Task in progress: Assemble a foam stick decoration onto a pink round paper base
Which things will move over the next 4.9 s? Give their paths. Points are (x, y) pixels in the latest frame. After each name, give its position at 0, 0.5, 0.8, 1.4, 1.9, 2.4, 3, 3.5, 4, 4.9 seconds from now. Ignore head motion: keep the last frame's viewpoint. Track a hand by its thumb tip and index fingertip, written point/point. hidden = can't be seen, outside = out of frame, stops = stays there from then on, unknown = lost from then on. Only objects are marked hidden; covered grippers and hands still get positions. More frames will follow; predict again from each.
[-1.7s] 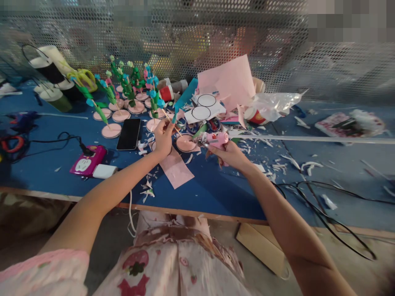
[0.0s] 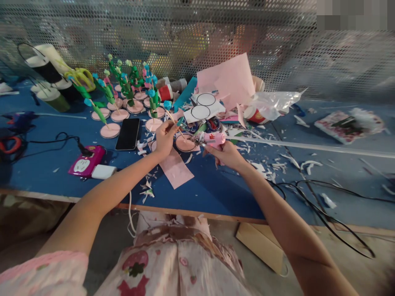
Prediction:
pink hot glue gun: (216, 139) (216, 139) (216, 139) (218, 138) (225, 136) (221, 139) (216, 141) (226, 142) (234, 143) (227, 142)
stick with blue foam flower: (172, 117) (172, 117) (172, 116) (172, 116) (171, 115) (170, 115) (170, 115) (172, 118) (178, 119) (183, 120)
left hand: (179, 122)/(179, 125) (179, 122)/(178, 127) (179, 122)/(178, 127) (178, 122)/(178, 126) (177, 121)/(177, 127) (177, 119)/(175, 125) (177, 120)/(176, 126) (179, 122)/(178, 126) (185, 126)/(183, 126) (189, 127)/(187, 127)
right hand: (203, 147)/(205, 155) (203, 147)/(205, 155) (202, 147)/(205, 155) (203, 146)/(206, 154) (210, 142)/(209, 151) (205, 146)/(207, 154) (202, 148)/(207, 156) unknown

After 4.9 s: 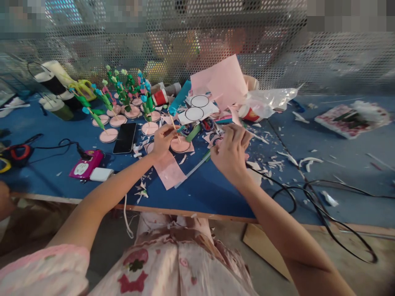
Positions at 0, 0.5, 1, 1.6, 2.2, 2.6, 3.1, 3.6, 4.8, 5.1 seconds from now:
pink hot glue gun: (219, 142) (229, 146) stops
stick with blue foam flower: (174, 123) (177, 125) (179, 127) (179, 123) (183, 123) (184, 123) (181, 124) stops
left hand: (180, 129)/(179, 129) (182, 131)/(182, 130) (182, 131)/(184, 133) (180, 130)/(187, 125) (183, 134)/(185, 133) (183, 133)/(185, 133) (183, 132)/(183, 132) (184, 136)/(185, 131) (183, 135)/(183, 133) (181, 136)/(185, 133)
right hand: (219, 146)/(220, 130) (196, 156)/(188, 154) (191, 158)/(183, 153) (190, 159)/(183, 156) (190, 160)/(181, 152) stops

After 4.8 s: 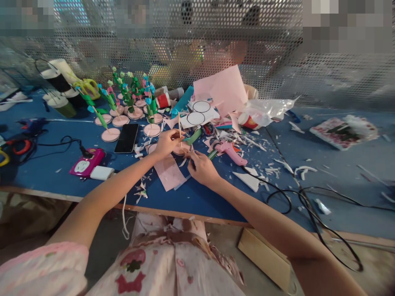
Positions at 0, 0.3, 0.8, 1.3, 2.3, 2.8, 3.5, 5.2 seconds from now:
white paper with drawn circles: (199, 113) (199, 113) (199, 113) (199, 113) (199, 113) (199, 113) (199, 113) (198, 104)
right hand: (191, 162)/(183, 157) (191, 162)/(182, 155) (191, 161)/(183, 157) (191, 162)/(183, 158) (191, 162)/(183, 155) (191, 162)/(183, 156) (191, 162)/(183, 156) (202, 115)/(201, 105)

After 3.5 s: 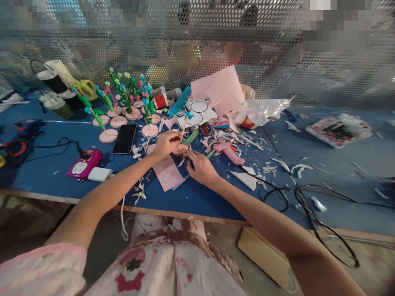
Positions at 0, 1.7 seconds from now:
white paper with drawn circles: (197, 113) (195, 104)
right hand: (189, 162)/(181, 156) (200, 115)/(199, 105)

